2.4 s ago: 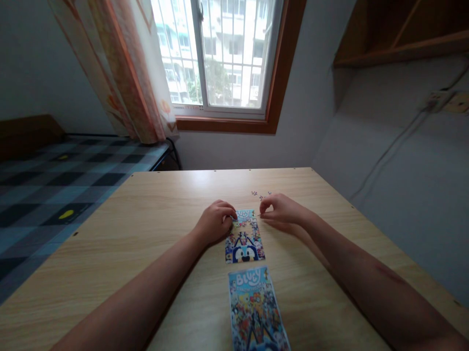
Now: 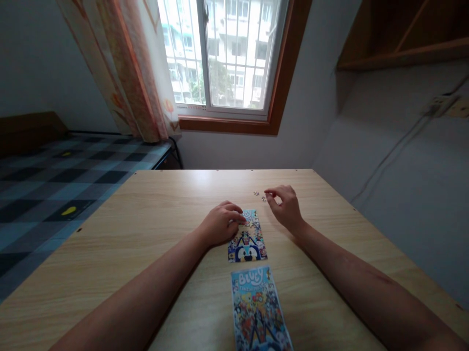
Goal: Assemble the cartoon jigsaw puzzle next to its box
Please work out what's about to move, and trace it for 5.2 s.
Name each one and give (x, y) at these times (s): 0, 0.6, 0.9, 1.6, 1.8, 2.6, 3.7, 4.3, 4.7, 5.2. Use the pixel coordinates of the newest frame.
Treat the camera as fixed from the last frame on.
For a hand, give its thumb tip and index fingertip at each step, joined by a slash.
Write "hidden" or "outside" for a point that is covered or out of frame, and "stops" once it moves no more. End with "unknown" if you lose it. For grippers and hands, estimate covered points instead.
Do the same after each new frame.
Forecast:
small jigsaw piece: (263, 199) (263, 199) (263, 199) (263, 199) (263, 199) (267, 203) (280, 216) (263, 214) (240, 224) (240, 222)
left hand: (235, 223)/(247, 225) (248, 231)/(255, 223) (248, 231)/(255, 223) (245, 231)/(253, 219) (235, 209)/(242, 204) (224, 197)/(230, 197) (225, 204)/(231, 201) (226, 206)/(231, 203) (232, 213)/(233, 204) (233, 214)/(233, 204)
right hand: (267, 194)/(264, 195) (289, 188)/(283, 183) (278, 191)/(273, 187) (278, 193)/(270, 188) (270, 198)/(265, 193) (267, 206)/(267, 203) (279, 199)/(276, 199) (266, 215)/(263, 219) (243, 228)/(236, 226) (242, 225)/(239, 224)

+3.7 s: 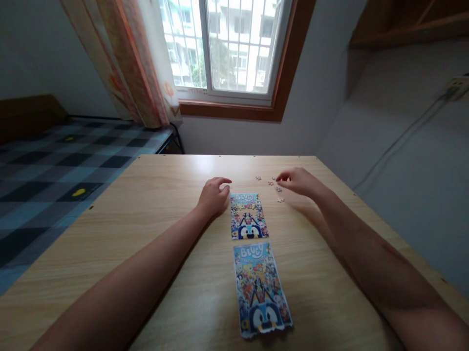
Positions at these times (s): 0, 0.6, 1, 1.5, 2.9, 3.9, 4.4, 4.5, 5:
small jigsaw piece: (280, 200) (263, 196) (241, 206) (241, 204) (250, 197) (246, 200) (242, 208) stops
left hand: (227, 187)/(232, 185) (227, 189)/(232, 186) (233, 196)/(234, 187) (234, 196)/(234, 188) (234, 200)/(238, 193) (239, 214)/(236, 210) (236, 208)/(239, 207) stops
right hand: (279, 183)/(276, 184) (266, 198)/(263, 201) (243, 209)/(237, 208) (243, 207)/(240, 205) (252, 196)/(249, 199) (251, 201)/(244, 200) (253, 206)/(244, 209) (253, 206)/(244, 209) (250, 209)/(242, 213)

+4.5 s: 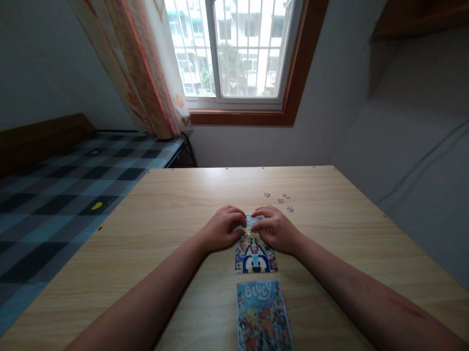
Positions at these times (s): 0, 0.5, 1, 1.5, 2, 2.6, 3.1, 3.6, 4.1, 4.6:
small jigsaw piece: (267, 195) (267, 195) (267, 195) (267, 195) (267, 195) (267, 195) (267, 195) (265, 194) (264, 193) (252, 222)
left hand: (243, 232)/(246, 230) (244, 233)/(247, 229) (247, 232)/(250, 224) (245, 221)/(246, 217) (229, 205)/(226, 200) (228, 206)/(228, 200) (226, 207)/(228, 201) (227, 207)/(228, 201) (227, 208)/(229, 201) (242, 215)/(241, 203)
right hand: (262, 229)/(252, 234) (259, 234)/(249, 239) (262, 232)/(252, 238) (274, 212)/(266, 215) (274, 216)/(270, 222) (314, 194)/(307, 194) (287, 181)/(282, 174) (266, 194)/(264, 192) (271, 200)/(263, 194) (255, 223)/(252, 220)

